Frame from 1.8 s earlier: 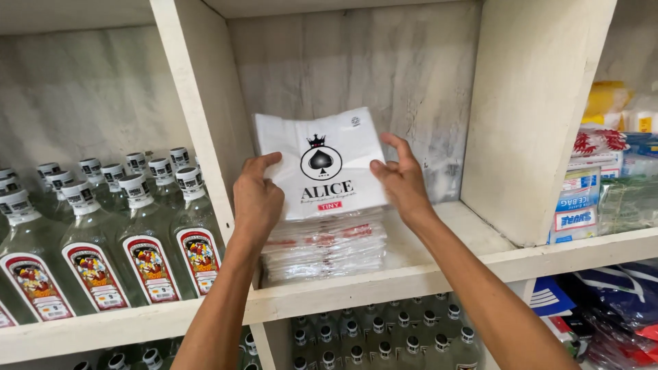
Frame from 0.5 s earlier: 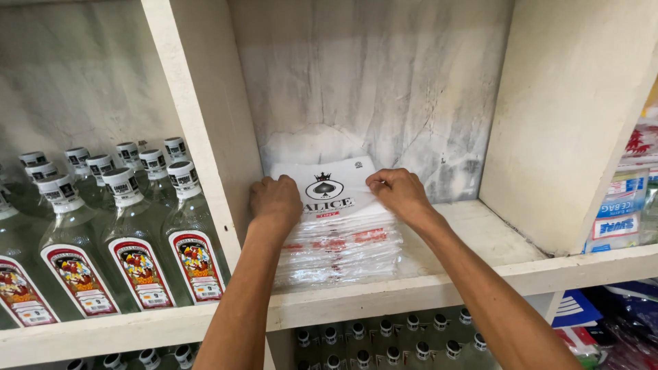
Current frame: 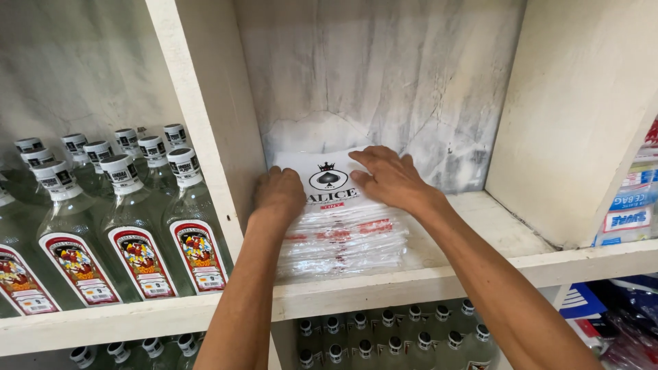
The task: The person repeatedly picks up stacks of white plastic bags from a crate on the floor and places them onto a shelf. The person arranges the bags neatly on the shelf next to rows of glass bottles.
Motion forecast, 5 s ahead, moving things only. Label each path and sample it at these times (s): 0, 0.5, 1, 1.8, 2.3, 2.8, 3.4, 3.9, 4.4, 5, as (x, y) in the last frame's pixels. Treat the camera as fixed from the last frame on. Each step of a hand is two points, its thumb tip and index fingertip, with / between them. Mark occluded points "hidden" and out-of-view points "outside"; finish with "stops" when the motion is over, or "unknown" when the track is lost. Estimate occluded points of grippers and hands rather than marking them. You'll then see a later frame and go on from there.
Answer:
left hand: (293, 191)/(290, 183) (291, 188)/(288, 174) (305, 177)/(287, 158) (306, 179)/(288, 161) (307, 178)/(287, 161) (306, 167)/(296, 161) (420, 359)/(432, 337) unknown
right hand: (353, 178)/(356, 156) (348, 174)/(358, 158) (338, 171)/(350, 154) (358, 167)/(364, 160) (356, 179)/(364, 162) (406, 185)/(408, 166) (525, 328)/(516, 292) outside outside outside

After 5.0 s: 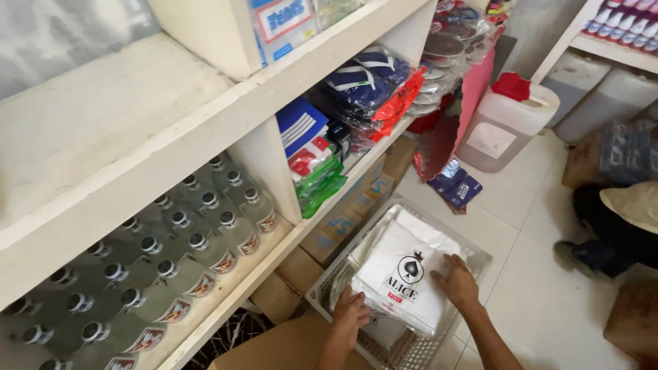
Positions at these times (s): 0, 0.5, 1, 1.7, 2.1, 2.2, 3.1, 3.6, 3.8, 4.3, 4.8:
white ALICE plastic bag pack: (409, 273) (406, 277) (406, 277) (363, 309) (321, 312) (308, 308) (256, 317) (232, 317) (221, 317) (186, 340) (162, 352)
left hand: (362, 293)/(350, 289) (362, 290)/(357, 287) (361, 288)/(355, 285) (331, 315)/(332, 300) (276, 312)/(284, 301) (260, 314)/(271, 303) (219, 364)/(218, 325) (182, 364)/(190, 333) (157, 362)/(175, 340) outside/(144, 368) outside
right hand: (433, 273)/(446, 255) (431, 275)/(450, 259) (440, 272)/(443, 265) (398, 293)/(400, 287) (381, 265)/(371, 261) (363, 284)/(354, 260) (307, 299)/(297, 281) (287, 294)/(276, 280) (277, 296)/(266, 278) (242, 315)/(231, 296) (224, 317)/(212, 294)

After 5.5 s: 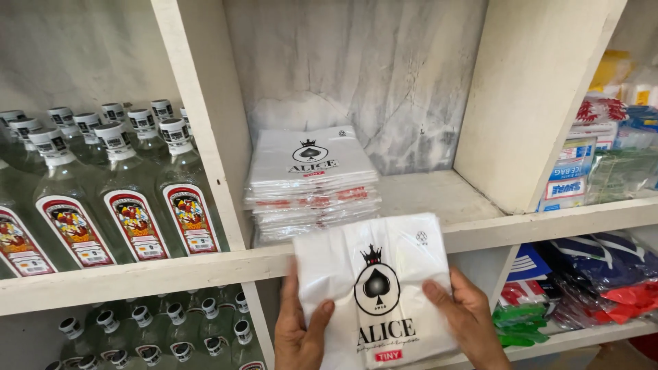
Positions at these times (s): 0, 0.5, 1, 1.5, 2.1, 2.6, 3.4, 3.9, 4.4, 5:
white ALICE plastic bag pack: (376, 291) (345, 158) (314, 135) (314, 151) (315, 157) stops
left hand: (328, 304)/(309, 270) (278, 176)/(295, 124) (264, 136)/(267, 106) (279, 150)/(275, 131) (304, 127)/(294, 109) (307, 142)/(290, 131) (308, 143)/(289, 134) (309, 145)/(290, 135) (312, 128)/(298, 116) (386, 337)/(382, 294)
right hand: (427, 285)/(420, 264) (403, 147)/(400, 143) (361, 117)/(360, 112) (355, 136)/(362, 122) (337, 124)/(340, 109) (330, 141)/(335, 132) (338, 141)/(337, 134) (349, 141)/(347, 136) (405, 157)/(395, 154) (467, 311)/(456, 289)

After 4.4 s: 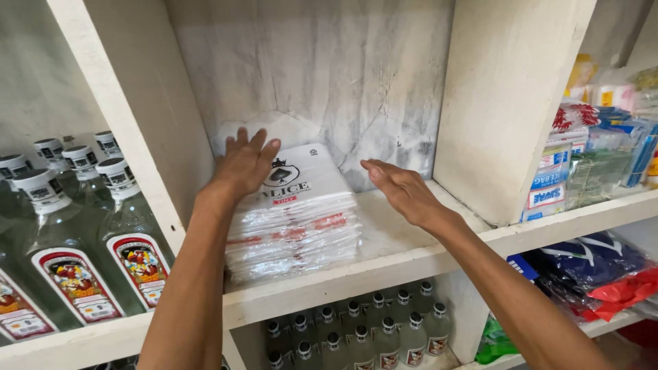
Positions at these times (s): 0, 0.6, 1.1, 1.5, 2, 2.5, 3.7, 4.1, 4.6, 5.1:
left hand: (275, 145)/(262, 132) (367, 365)/(359, 318) outside outside outside outside outside outside outside outside
right hand: (373, 171)/(364, 166) (449, 328)/(435, 305) outside outside outside outside outside outside outside outside

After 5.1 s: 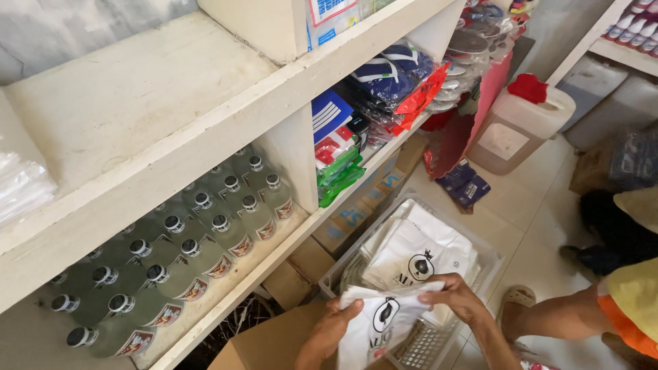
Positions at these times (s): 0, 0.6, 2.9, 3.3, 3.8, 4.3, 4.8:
white ALICE plastic bag pack: (386, 319) (387, 318) (266, 282) outside outside outside outside
left hand: (361, 304)/(364, 301) (358, 317)/(358, 297) unknown
right hand: (424, 298)/(420, 289) (413, 309)/(404, 299) (326, 251)/(308, 234) (70, 119)/(57, 48) outside outside outside

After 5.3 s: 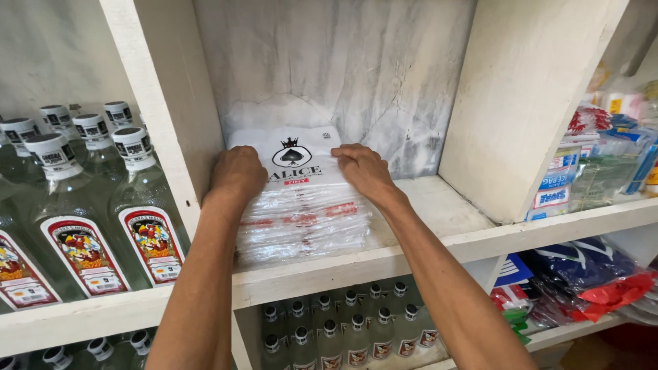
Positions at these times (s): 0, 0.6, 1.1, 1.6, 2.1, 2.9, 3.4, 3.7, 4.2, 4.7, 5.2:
left hand: (252, 170)/(250, 165) (251, 171)/(251, 168) (254, 168)/(252, 163) (254, 164)/(249, 154) (263, 157)/(244, 142) (262, 158)/(257, 143) (261, 162)/(257, 146) (261, 161)/(258, 154) (286, 161)/(262, 149) (364, 262)/(338, 219) outside
right hand: (343, 160)/(333, 155) (340, 163)/(331, 158) (345, 161)/(336, 154) (320, 161)/(320, 136) (315, 166)/(321, 144) (292, 158)/(290, 146) (320, 157)/(321, 143) (339, 157)/(338, 150) (359, 175)/(348, 166) (471, 305)/(445, 276) outside

